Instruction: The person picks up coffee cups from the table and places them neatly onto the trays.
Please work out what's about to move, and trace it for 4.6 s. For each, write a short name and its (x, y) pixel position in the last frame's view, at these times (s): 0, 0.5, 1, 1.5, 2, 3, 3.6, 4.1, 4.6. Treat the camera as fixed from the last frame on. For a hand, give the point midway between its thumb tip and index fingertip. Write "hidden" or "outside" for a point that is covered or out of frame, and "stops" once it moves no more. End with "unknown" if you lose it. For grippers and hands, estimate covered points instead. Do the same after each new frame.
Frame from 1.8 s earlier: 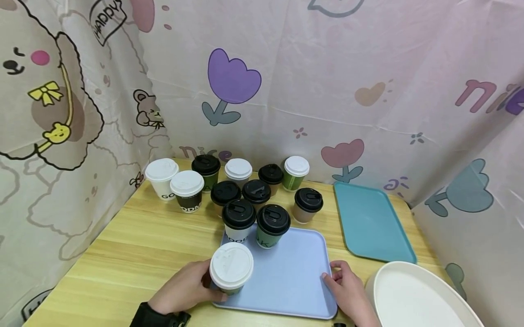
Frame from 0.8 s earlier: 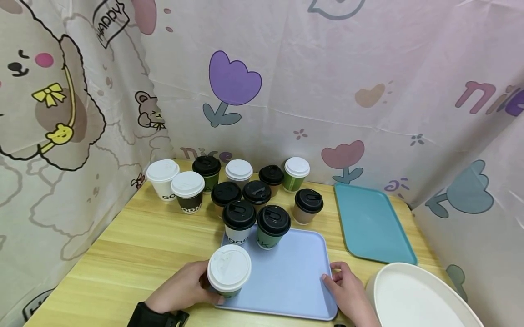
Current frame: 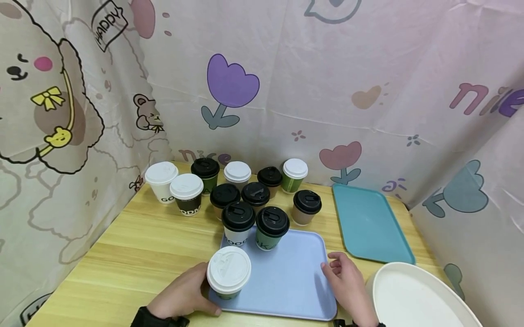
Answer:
brown cup with black lid: (306, 207) (306, 207) (306, 206) (305, 204) (311, 203) (300, 242) (271, 269) (270, 272) (269, 274)
right hand: (323, 263) (314, 221) (309, 206) (302, 203) (308, 202) (295, 241) (264, 268) (262, 271) (262, 275)

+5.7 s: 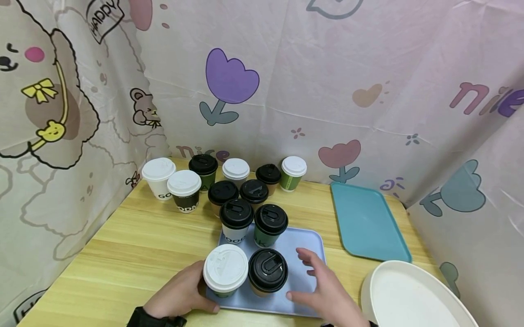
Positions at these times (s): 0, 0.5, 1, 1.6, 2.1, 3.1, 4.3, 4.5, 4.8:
small green cup with white lid: (292, 174) (292, 174) (292, 174) (292, 174) (290, 172) (301, 177) (313, 224) stops
right hand: (286, 271) (301, 237) (298, 200) (293, 181) (293, 173) (298, 179) (311, 227) (311, 230) (311, 233)

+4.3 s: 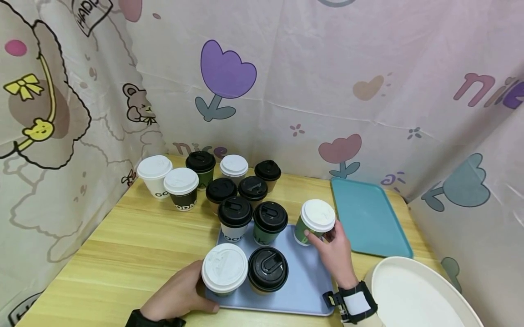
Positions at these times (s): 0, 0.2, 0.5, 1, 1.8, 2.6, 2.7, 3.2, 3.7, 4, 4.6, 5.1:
small green cup with white lid: (314, 223) (313, 225) (313, 227) (316, 228) (322, 229) (319, 233) stops
right hand: (312, 225) (311, 228) (311, 231) (314, 231) (319, 231) (326, 232) (332, 234) (318, 235) (288, 190) (276, 173) (250, 167) (229, 163)

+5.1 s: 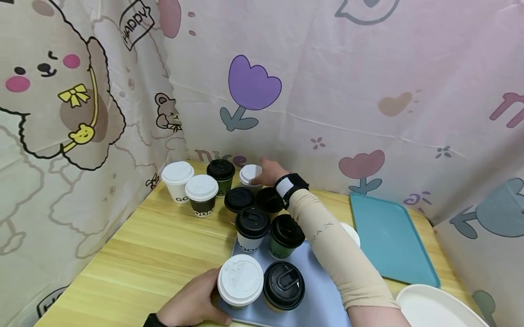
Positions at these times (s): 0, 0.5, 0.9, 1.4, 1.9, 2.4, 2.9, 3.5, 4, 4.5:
white cup with white lid: (251, 177) (250, 176) (253, 165) (296, 165) (337, 219) (354, 264) (339, 290) (335, 293) stops
right hand: (249, 173) (245, 175) (249, 159) (293, 159) (337, 218) (354, 268) (338, 290) (332, 296) (333, 296) (340, 298)

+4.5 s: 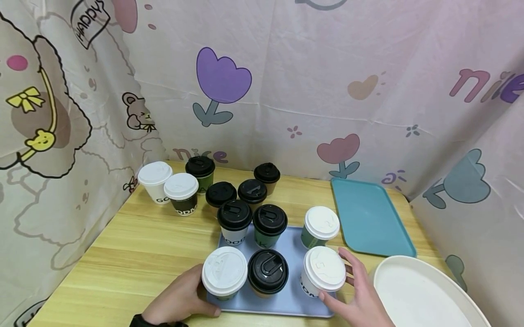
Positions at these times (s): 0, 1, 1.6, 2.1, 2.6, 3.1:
right hand: (325, 273) (336, 304) (328, 306) (328, 306) (329, 310) (326, 313)

